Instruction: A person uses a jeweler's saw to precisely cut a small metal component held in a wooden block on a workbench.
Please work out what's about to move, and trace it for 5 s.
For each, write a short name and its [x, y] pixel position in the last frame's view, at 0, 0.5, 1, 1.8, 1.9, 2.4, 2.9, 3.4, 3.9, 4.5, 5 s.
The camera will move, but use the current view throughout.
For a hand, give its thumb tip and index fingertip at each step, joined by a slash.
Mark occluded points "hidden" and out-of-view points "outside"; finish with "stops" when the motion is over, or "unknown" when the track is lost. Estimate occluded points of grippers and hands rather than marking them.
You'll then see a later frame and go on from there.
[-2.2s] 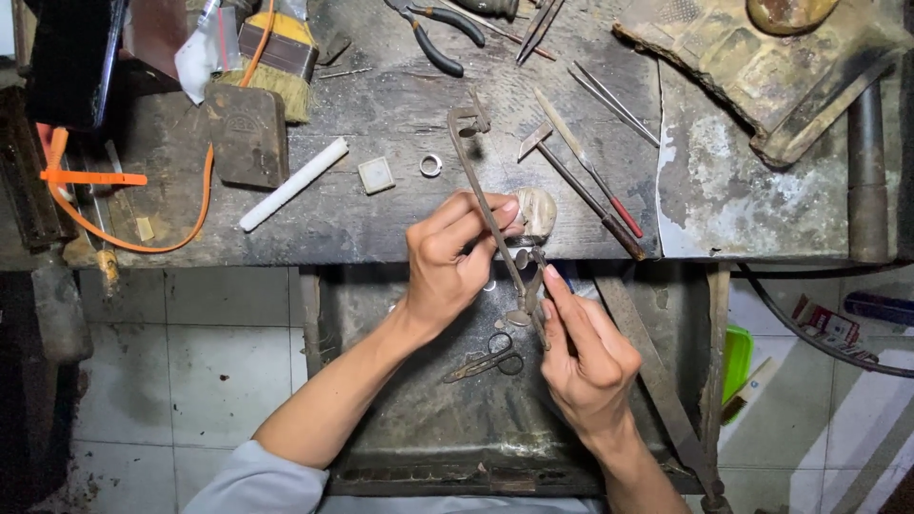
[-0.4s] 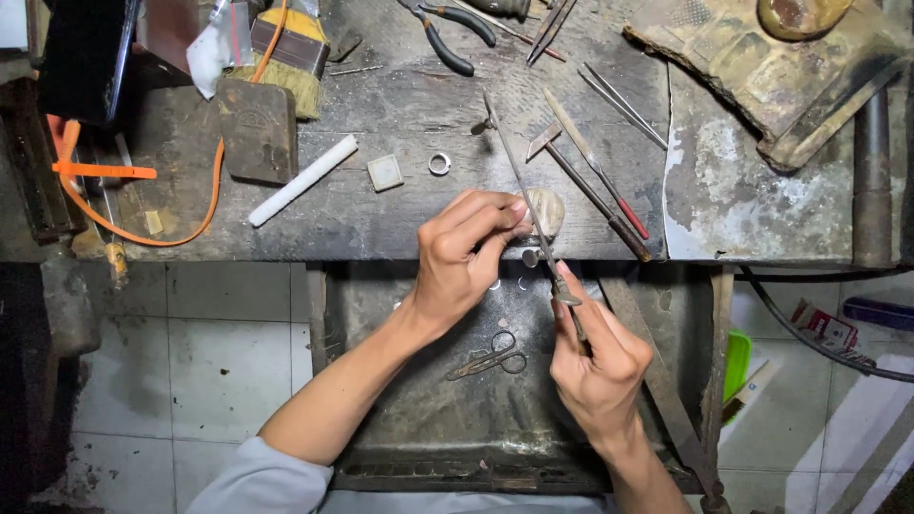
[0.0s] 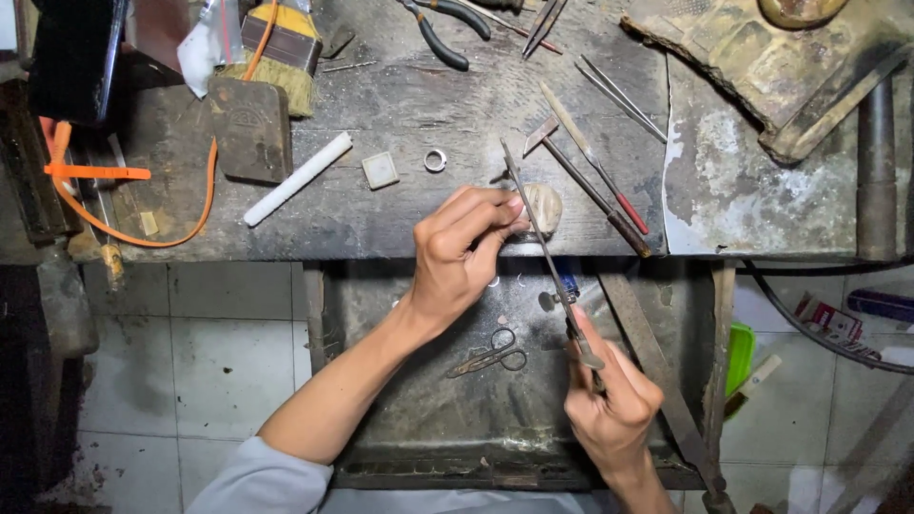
jeweler's saw: [554, 274] [535, 225] [546, 255] [536, 229] [533, 227] [549, 267] [543, 239] [535, 234] [528, 246] [546, 263] [533, 236]
right hand: [597, 360]/[580, 318] [561, 299]/[562, 271] [587, 336]/[574, 298] [560, 302]/[558, 273] [557, 300]/[560, 269] [589, 349]/[578, 311] [565, 311]/[570, 280] [558, 303]/[560, 270] [557, 313]/[558, 282] [582, 324]/[572, 294] [558, 306]/[562, 273]

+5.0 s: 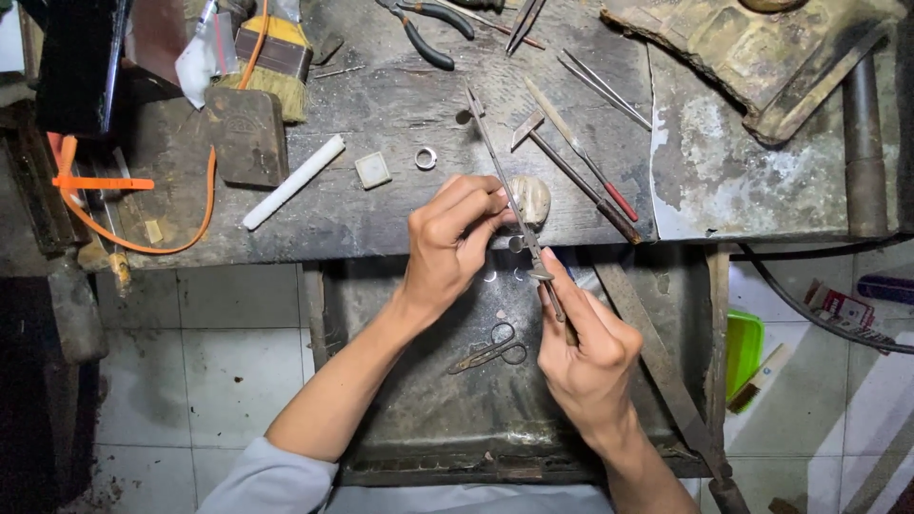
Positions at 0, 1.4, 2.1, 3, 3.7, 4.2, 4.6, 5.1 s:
jeweler's saw: [521, 224] [512, 234] [508, 236] [510, 237] [529, 269] [509, 239] [509, 231] [539, 274]
left hand: [507, 208]/[498, 215] [508, 207]/[506, 206] [504, 208]/[511, 199] [503, 207]/[510, 195] [506, 208]/[509, 198] [510, 210]/[508, 194] [508, 209]/[507, 196] [505, 204]/[493, 223]
right hand: [550, 293]/[550, 259] [548, 291]/[549, 260] [547, 298]/[547, 264] [549, 290]/[549, 259] [570, 316]/[567, 288] [554, 294]/[552, 263] [554, 287]/[550, 254] [577, 324]/[578, 297]

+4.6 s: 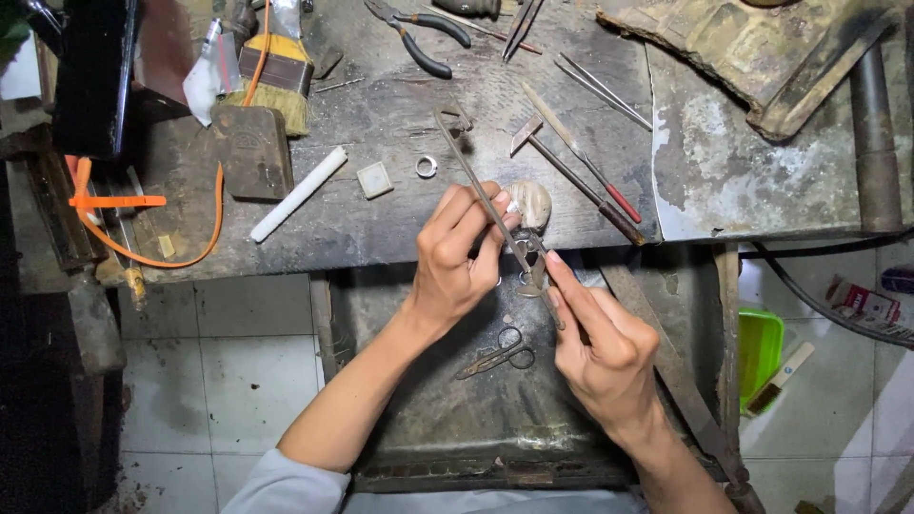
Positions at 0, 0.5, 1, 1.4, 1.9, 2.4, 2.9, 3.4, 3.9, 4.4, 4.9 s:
jeweler's saw: [508, 237] [542, 279] [516, 251] [507, 237] [527, 261] [584, 264] [625, 245] [621, 247] [610, 252] [522, 320] [547, 307]
small silver ring: [513, 207] [513, 206] [513, 206] [514, 207] [515, 208] [512, 203] [494, 209] [473, 226] stops
white wax candle stick: [299, 194] [299, 194] [299, 194] [299, 194] [299, 194] [299, 194] [299, 194] [299, 194] [300, 193] [469, 349] [339, 225]
left hand: [507, 215]/[506, 202] [504, 210]/[492, 229] [511, 215]/[507, 201] [502, 217]/[510, 204] [504, 215]/[508, 208] [510, 210]/[499, 217] [502, 220]/[492, 197] [478, 242]/[471, 229] [310, 185]/[306, 182] [482, 329]/[499, 312] [345, 228]/[339, 200]
right hand: [556, 291]/[549, 259] [581, 328]/[581, 302] [565, 297]/[563, 269] [557, 286]/[550, 254] [567, 301]/[563, 270] [614, 323]/[616, 304] [620, 321]/[633, 297] [618, 319]/[631, 298] [606, 326]/[633, 303] [543, 363]/[546, 338] [552, 354]/[560, 327]

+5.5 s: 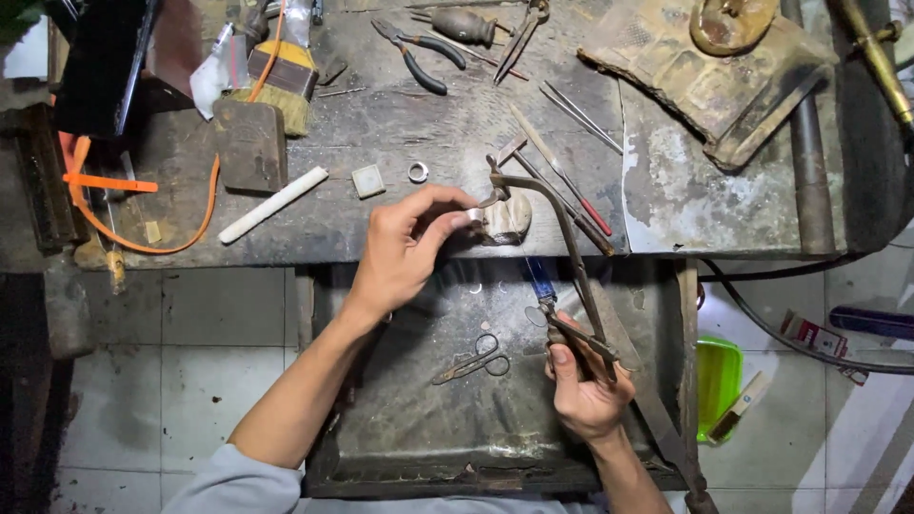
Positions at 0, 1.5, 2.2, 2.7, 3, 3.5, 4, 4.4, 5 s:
jeweler's saw: [574, 257] [507, 232] [521, 272] [520, 256] [524, 271] [521, 249] [510, 232] [517, 251] [507, 226]
small silver ring: [476, 216] [495, 215] stops
left hand: [464, 214]/[474, 205] [491, 218]/[487, 223] [483, 217]/[486, 229] [485, 215]/[488, 228] [491, 216]/[487, 227] [491, 215]/[490, 227] [486, 212]/[483, 230] [491, 215]/[486, 216] [493, 215]/[487, 211]
right hand: [555, 348]/[564, 326] [524, 297]/[528, 268] [544, 340]/[541, 311] [539, 327]/[540, 294] [557, 352]/[545, 315] [542, 325]/[539, 293] [535, 307]/[529, 272] [550, 333]/[538, 304] [538, 303]/[530, 270]

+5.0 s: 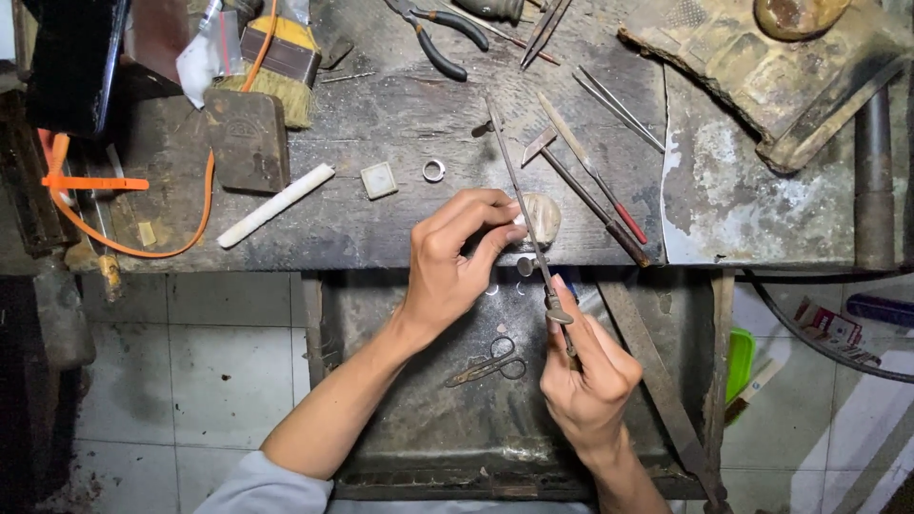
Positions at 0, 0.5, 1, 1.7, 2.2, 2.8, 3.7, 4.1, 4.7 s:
jeweler's saw: [533, 236] [533, 236] [532, 235] [549, 278] [538, 245] [548, 277] [546, 261] [542, 250] [565, 260]
right hand: [564, 319]/[557, 286] [563, 316]/[559, 285] [563, 313]/[558, 280] [575, 365]/[570, 333] [559, 323]/[554, 295] [584, 368]/[577, 327] [569, 340]/[568, 302] [571, 332]/[568, 294] [582, 343]/[588, 312]

